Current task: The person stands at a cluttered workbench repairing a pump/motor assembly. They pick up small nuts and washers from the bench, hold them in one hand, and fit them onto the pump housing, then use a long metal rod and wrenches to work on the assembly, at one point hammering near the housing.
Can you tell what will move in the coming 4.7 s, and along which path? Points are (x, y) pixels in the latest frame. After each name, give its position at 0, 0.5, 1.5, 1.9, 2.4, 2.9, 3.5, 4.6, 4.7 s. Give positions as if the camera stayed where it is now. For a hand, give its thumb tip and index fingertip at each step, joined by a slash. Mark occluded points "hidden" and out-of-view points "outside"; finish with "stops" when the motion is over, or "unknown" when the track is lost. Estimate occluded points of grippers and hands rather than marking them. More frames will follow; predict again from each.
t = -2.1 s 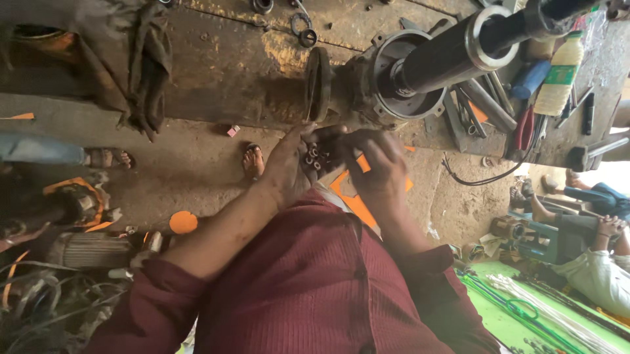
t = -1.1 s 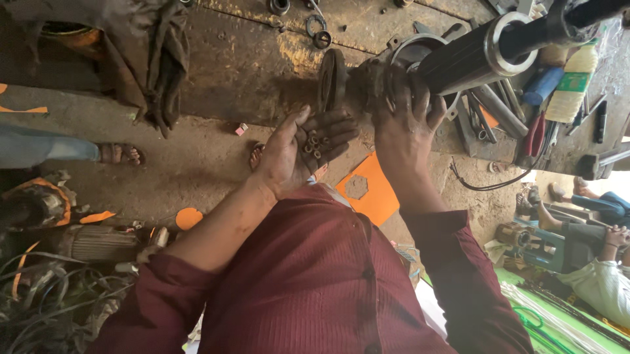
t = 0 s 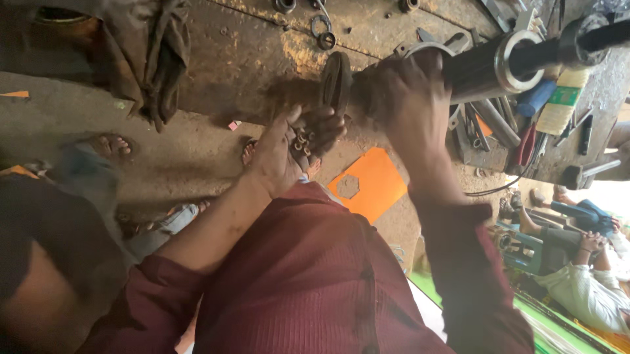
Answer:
handful of small metal nuts: (302, 142) (294, 141) (302, 142) (307, 143) (310, 139) (335, 148) (319, 102) (299, 63) (299, 65)
left hand: (295, 107)/(327, 114) (283, 105)/(317, 110) (288, 105)/(325, 112) (291, 107)/(330, 114) (287, 100)/(333, 103) (319, 97)/(359, 106) (311, 63)/(343, 74) (280, 45)/(307, 49) (281, 48)/(307, 50)
right hand: (379, 87)/(376, 75) (378, 66)/(381, 58) (376, 57)/(380, 59) (384, 54)/(385, 56) (380, 69)/(381, 52) (343, 143)/(338, 129) (447, 128)/(445, 115) (418, 7)/outside (422, 3)/outside

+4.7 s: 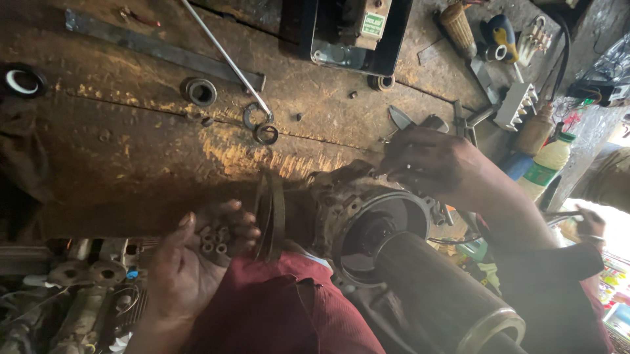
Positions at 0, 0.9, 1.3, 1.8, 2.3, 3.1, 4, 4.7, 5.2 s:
handful of small metal nuts: (214, 240) outside outside outside outside outside outside outside outside
left hand: (185, 218)/(230, 204) outside outside outside outside (347, 337)/(387, 325) outside outside (339, 353)/(355, 322)
right hand: (394, 181)/(384, 168) outside outside (416, 299)/(425, 292) (426, 302)/(435, 300) (439, 324)/(451, 310) (431, 295)/(443, 292) (431, 303)/(440, 296) (435, 316)/(455, 300)

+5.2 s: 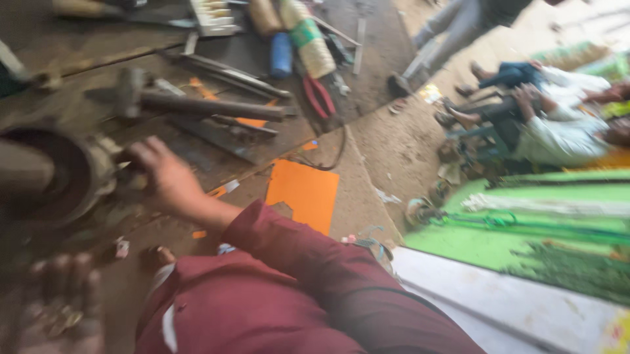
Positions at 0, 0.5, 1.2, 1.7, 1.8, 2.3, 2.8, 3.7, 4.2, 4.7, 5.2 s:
handful of small metal nuts: (59, 319) (34, 323) outside outside outside outside outside outside outside outside outside
right hand: (116, 189)/(120, 159) (113, 185)/(122, 153) (43, 290)/(21, 282) (41, 301)/(34, 291) (57, 276)/(58, 262) (33, 257)/(42, 250) (23, 259)/(52, 247) (21, 256)/(45, 249) outside/(9, 268) outside outside

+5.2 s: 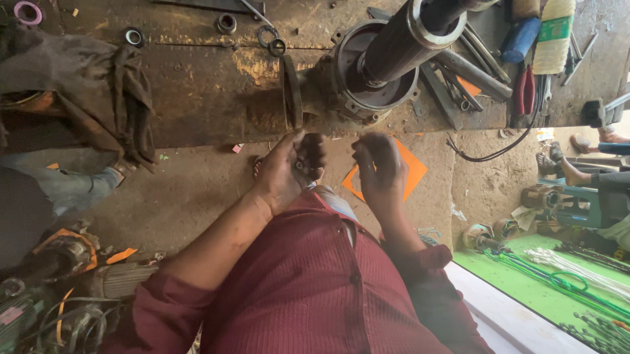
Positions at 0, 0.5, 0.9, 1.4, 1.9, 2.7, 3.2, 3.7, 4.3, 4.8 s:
handful of small metal nuts: (300, 163) hidden hidden hidden hidden (464, 113) (459, 122) (423, 159) stops
pump housing with rotor and shaft: (379, 64) (379, 64) (375, 69) (363, 60) (402, 51) stops
left hand: (297, 131)/(318, 140) (299, 133)/(308, 135) (323, 102)/(285, 82) (327, 42)/(306, 36) (300, 74)/(291, 80) (442, 95)/(463, 86) (436, 97)/(461, 94) (394, 145)/(423, 132) stops
right hand: (358, 149)/(360, 139) (372, 155)/(370, 145) (447, 125)/(447, 118) (462, 94)/(458, 91) (433, 63)/(435, 58) (485, 79)/(483, 71) (474, 85)/(473, 77) (443, 71)/(443, 61) (436, 75)/(442, 57) (434, 76)/(439, 60)

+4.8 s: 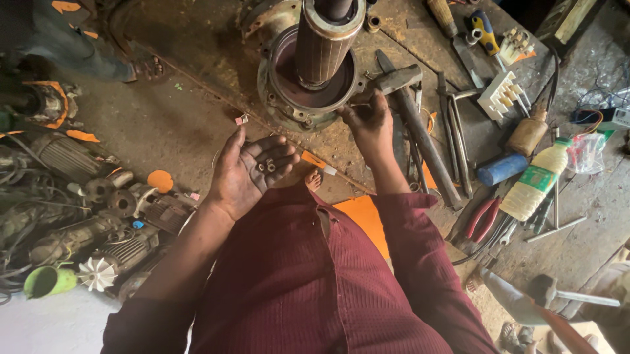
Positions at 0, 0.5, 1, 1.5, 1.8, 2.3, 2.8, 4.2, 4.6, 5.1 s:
handful of small metal nuts: (267, 166) (269, 165) (269, 167) (269, 169) (280, 165) (281, 168) (240, 159) hidden hidden hidden
pump housing with rotor and shaft: (315, 61) (315, 61) (315, 61) (315, 61) (315, 61) (315, 61) (315, 61) (289, 60) (296, 59) (296, 59)
left hand: (236, 127)/(281, 141) (240, 126)/(286, 140) (241, 128)/(285, 142) (241, 130)/(285, 143) (253, 130)/(295, 138) (253, 125)/(302, 136) (224, 114)/(267, 137) outside (175, 101)/(183, 102) (222, 142)/(231, 140)
right hand: (340, 111)/(355, 102) (343, 112)/(352, 97) (346, 115)/(355, 102) (340, 114)/(353, 100) (338, 116)/(353, 102) (320, 146)/(323, 137) (307, 142)/(309, 136) (319, 112)/(327, 100) (316, 107)/(323, 96) (317, 108)/(332, 102)

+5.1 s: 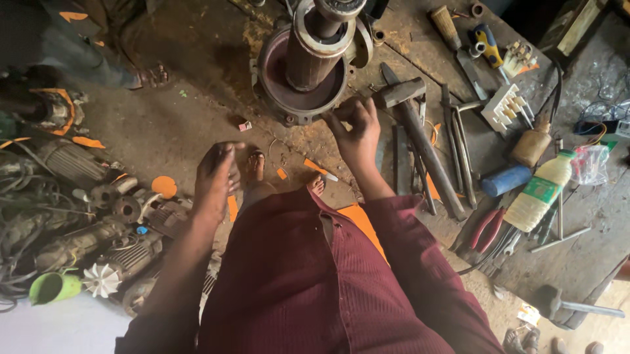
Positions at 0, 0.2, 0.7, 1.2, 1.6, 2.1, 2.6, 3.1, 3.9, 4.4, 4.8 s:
handful of small metal nuts: hidden hidden hidden hidden hidden hidden (254, 147) (258, 149) (268, 158) (269, 143) (271, 145)
left hand: (231, 150)/(240, 148) (247, 136)/(253, 134) (294, 96)/(266, 82) (270, 72)/(260, 62) (232, 32)/(243, 39) (245, 95)/(271, 122) (252, 104)/(274, 126) (243, 108)/(267, 125) (249, 123)/(272, 134) (252, 107)/(274, 119) (255, 108)/(276, 120)
right hand: (325, 117)/(340, 111) (326, 116)/(339, 105) (347, 108)/(351, 104) (353, 86)/(375, 73) (310, 141)/(327, 126) (236, 147)/(239, 129) (325, 111)/(332, 99) (327, 109)/(332, 97) (329, 107)/(342, 98) (324, 110)/(340, 101) (320, 108)/(341, 95)

